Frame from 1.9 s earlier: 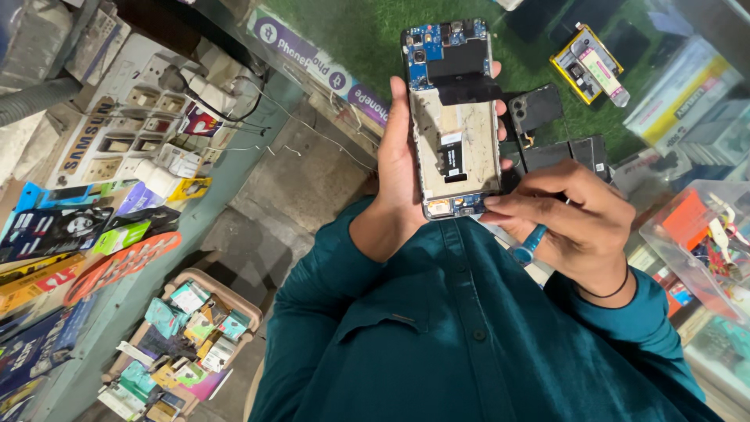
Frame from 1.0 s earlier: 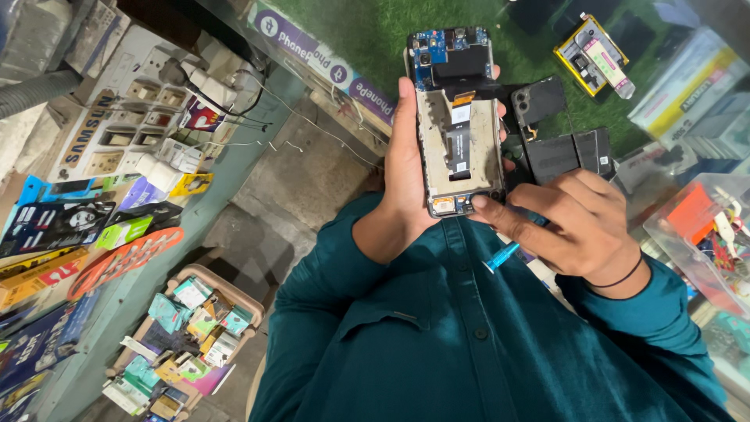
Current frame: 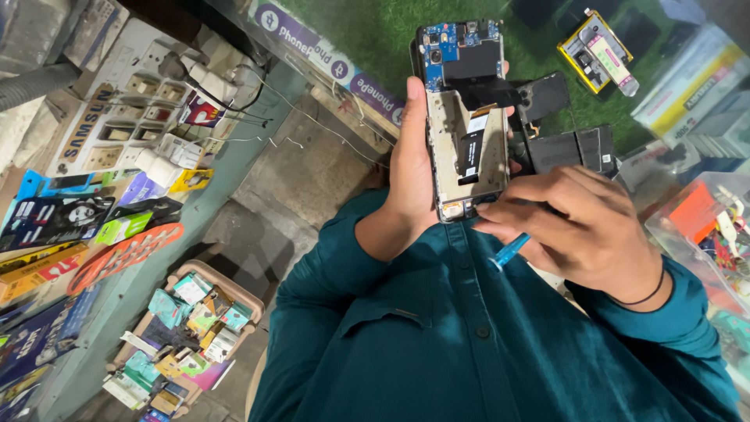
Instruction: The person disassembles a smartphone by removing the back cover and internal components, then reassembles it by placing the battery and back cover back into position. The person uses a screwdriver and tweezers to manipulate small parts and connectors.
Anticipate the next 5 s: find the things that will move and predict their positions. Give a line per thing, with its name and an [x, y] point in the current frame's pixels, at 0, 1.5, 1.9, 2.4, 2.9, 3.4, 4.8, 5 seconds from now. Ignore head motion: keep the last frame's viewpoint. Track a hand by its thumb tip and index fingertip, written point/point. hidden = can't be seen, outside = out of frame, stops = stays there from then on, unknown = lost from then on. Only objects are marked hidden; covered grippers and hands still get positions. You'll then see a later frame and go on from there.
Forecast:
blue screwdriver: [518, 244] [518, 210] [518, 230] [517, 248] [529, 257] [533, 257] [541, 261] [545, 260]
left hand: [407, 81]/[494, 76] [413, 81]/[493, 77] [402, 81]/[489, 74] [398, 83]/[496, 95] [400, 80]/[494, 73] [404, 76]/[500, 69] [416, 79]/[505, 75] [418, 79]/[506, 74]
right hand: [487, 236]/[489, 206] [525, 196]/[505, 179] [516, 218]/[487, 202] [502, 225]/[485, 201] [503, 223]/[491, 204] [504, 227]/[494, 207] [522, 227]/[488, 210] [514, 242]/[493, 210]

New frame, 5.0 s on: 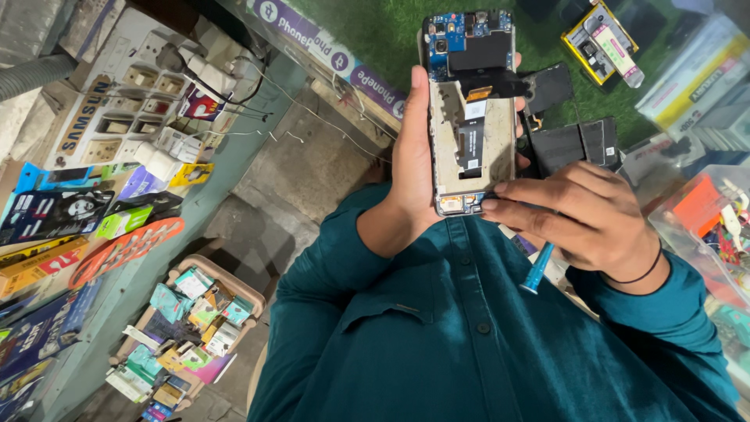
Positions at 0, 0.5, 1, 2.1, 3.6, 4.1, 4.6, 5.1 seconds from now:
blue screwdriver: [544, 256] [543, 255] [572, 244] [537, 264] [551, 272] [542, 276] [532, 262] [526, 260]
left hand: [416, 72]/[505, 67] [415, 75]/[507, 72] [413, 72]/[508, 69] [417, 84]/[511, 102] [416, 78]/[510, 71] [415, 75]/[513, 69] [413, 73]/[509, 66] [408, 78]/[505, 71]
right hand: [513, 237]/[491, 205] [512, 230]/[493, 211] [506, 222]/[524, 191] [518, 229]/[491, 214] [511, 229]/[521, 215] [514, 224]/[512, 214] [512, 209]/[494, 202] [512, 208]/[487, 199]

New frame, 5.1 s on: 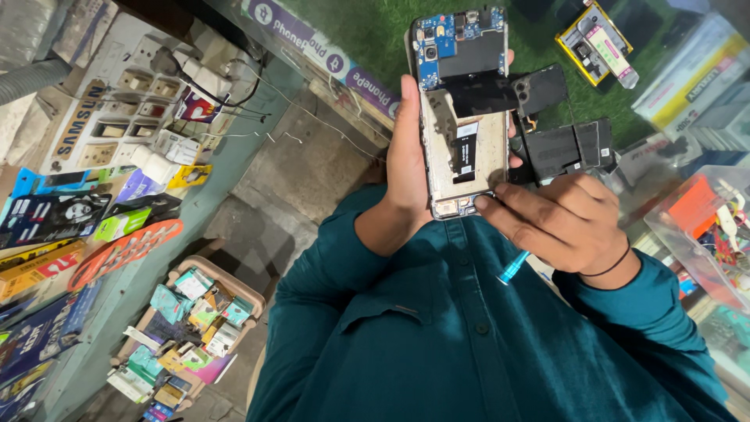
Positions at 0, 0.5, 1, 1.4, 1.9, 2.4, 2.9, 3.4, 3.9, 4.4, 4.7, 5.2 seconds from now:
opened smartphone chassis with blue circuit board: [463, 115] [460, 112] [465, 104] [476, 101] [491, 90] [499, 81] [487, 88] [517, 58] [571, 54] [610, 61] [608, 61] [557, 76]
silver-backed display panel with flex cable: hidden hidden [431, 111] [438, 110] [458, 116] [465, 122] [466, 134] [478, 146] [427, 107] [431, 68] [440, 58] [432, 51]
blue screwdriver: [520, 259] [521, 250] [534, 238] [547, 238] [580, 223] [576, 220] [555, 227] [573, 222] [613, 215] [633, 217] [630, 220] [580, 226]
left hand: [402, 78]/[499, 71] [400, 71]/[494, 57] [406, 76]/[485, 72] [444, 107]/[468, 86] [454, 117]/[465, 92] [460, 126]/[473, 102] [477, 159]/[483, 112] [472, 178]/[497, 135] [427, 142]/[429, 114] [409, 90]/[417, 42] [412, 63]/[420, 37] [463, 87]/[463, 53]
right hand: [506, 207]/[481, 199] [493, 210]/[487, 196] [497, 181]/[514, 176] [510, 174]/[530, 168] [541, 156]/[561, 147] [543, 147]/[564, 145] [529, 157]/[536, 154] [548, 146]/[560, 144] [595, 132]/[611, 137] [622, 142]/[641, 142] [622, 140]/[640, 145] [579, 150]/[584, 158]

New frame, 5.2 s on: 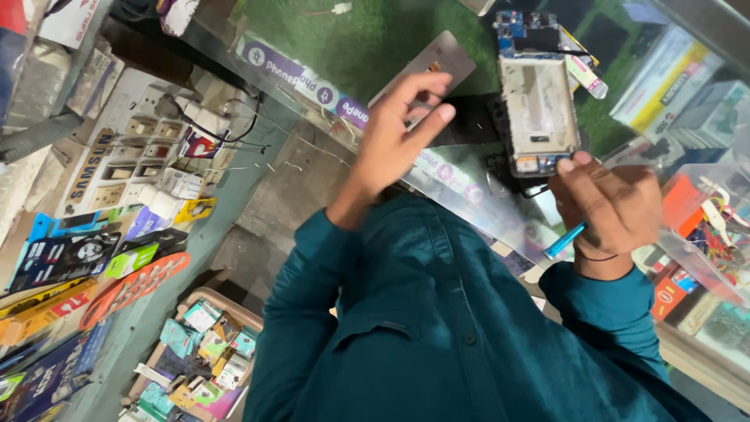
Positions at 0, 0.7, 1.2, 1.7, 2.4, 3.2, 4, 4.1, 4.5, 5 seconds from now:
opened smartphone chassis with blue circuit board: [536, 96] [471, 124] [465, 126] [459, 125] [432, 131] [479, 178] [481, 223] [482, 230] [473, 237] [459, 235]
blue screwdriver: [572, 236] [518, 252] [515, 249] [550, 251] [608, 166] [504, 218] [518, 242] [528, 234] [533, 186] [609, 70]
left hand: [448, 111]/[446, 80] [458, 102]/[462, 64] [458, 117]/[460, 64] [454, 127]/[454, 82] [424, 148]/[420, 87] [465, 201]/[462, 103] [467, 240]/[473, 158] [472, 241]/[476, 164] [470, 196]/[472, 176] [452, 193]/[453, 174]
right hand: [564, 163]/[568, 171] [518, 203]/[497, 192] [508, 205]/[490, 195] [500, 212]/[520, 202] [579, 170]/[585, 168] [523, 202]/[503, 178] [509, 231]/[520, 217] [515, 220]/[528, 209] [523, 192]/[528, 176] [576, 86]/[594, 72]

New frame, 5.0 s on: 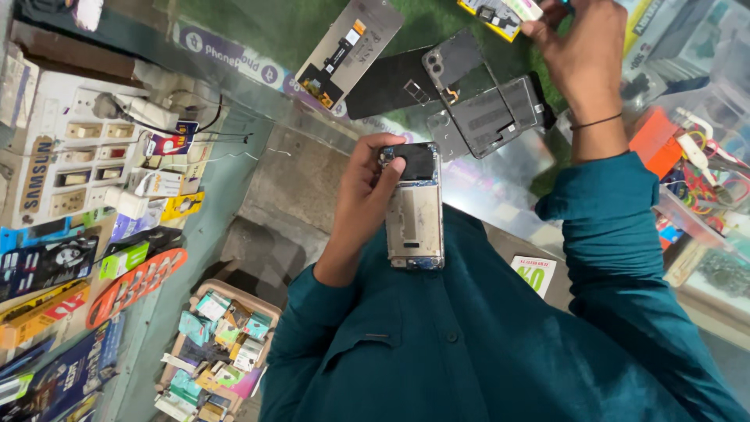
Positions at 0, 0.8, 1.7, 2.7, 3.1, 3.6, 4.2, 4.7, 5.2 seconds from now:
opened smartphone chassis with blue circuit board: [412, 205] [381, 189] [382, 149] [414, 134] [408, 138] [421, 141] [424, 146] [425, 146] [428, 141]
yellow-edged phone battery: [495, 14] outside [437, 140] [423, 160] [412, 159] [412, 164] [409, 173] [408, 173] [409, 165]
blue screwdriver: [566, 4] outside [505, 133] [486, 170] [479, 165] [487, 159] [481, 158] [479, 153] [460, 154]
left hand: [401, 161]/[400, 141] [365, 146]/[365, 124] [364, 113]/[360, 76] [396, 113]/[389, 72] [390, 115]/[385, 74] [400, 160]/[388, 95] [402, 165]/[402, 157] [405, 167]/[402, 160] [420, 187]/[409, 158]
right hand: [533, 28]/[549, 8] [519, 34]/[551, 12] [473, 155]/[479, 137] [450, 169]/[464, 169] [433, 167]/[459, 165] [441, 174]/[447, 161] [438, 175]/[446, 166] [441, 173]/[444, 162] [444, 173]/[437, 159]

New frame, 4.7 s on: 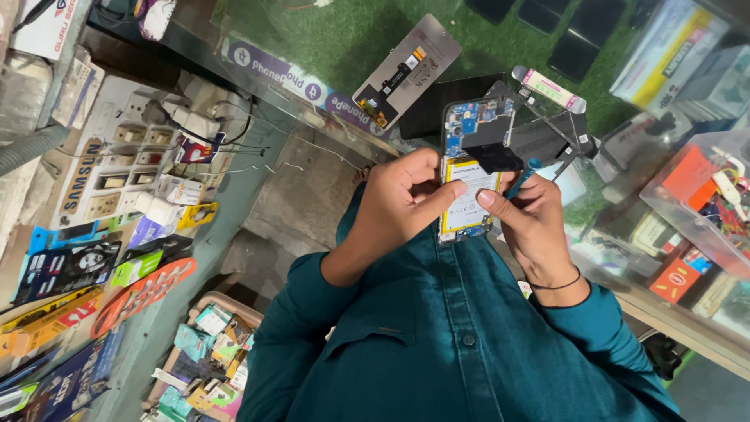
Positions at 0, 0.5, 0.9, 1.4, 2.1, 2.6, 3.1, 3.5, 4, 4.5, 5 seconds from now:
opened smartphone chassis with blue circuit board: [473, 170] [479, 166] [483, 165] [496, 191] [484, 196] [466, 163] [461, 160] [450, 188] [418, 159] [395, 139] [384, 145]
yellow-edged phone battery: [469, 196] [473, 189] [476, 191] hidden hidden [460, 190] [456, 187] [452, 213] hidden hidden hidden
blue screwdriver: [523, 179] [503, 179] [492, 172] hidden hidden [511, 184] [502, 180] [480, 192] [497, 188] outside [686, 195]
left hand: [458, 189]/[454, 183] [478, 209]/[467, 181] [489, 222]/[475, 192] [462, 185]/[448, 141] [472, 203]/[499, 179] [413, 165]/[455, 173] [449, 179]/[462, 168] [457, 198]/[475, 177] [423, 165]/[437, 149] [394, 155]/[398, 135] [386, 160]/[394, 127]
right hand: [483, 197]/[486, 186] [487, 196]/[478, 183] [480, 198]/[461, 185] [488, 215]/[473, 204] [476, 221]/[457, 204] [472, 196]/[480, 187] [472, 193]/[472, 177] [468, 207]/[459, 197] [484, 198]/[478, 174] outside outside

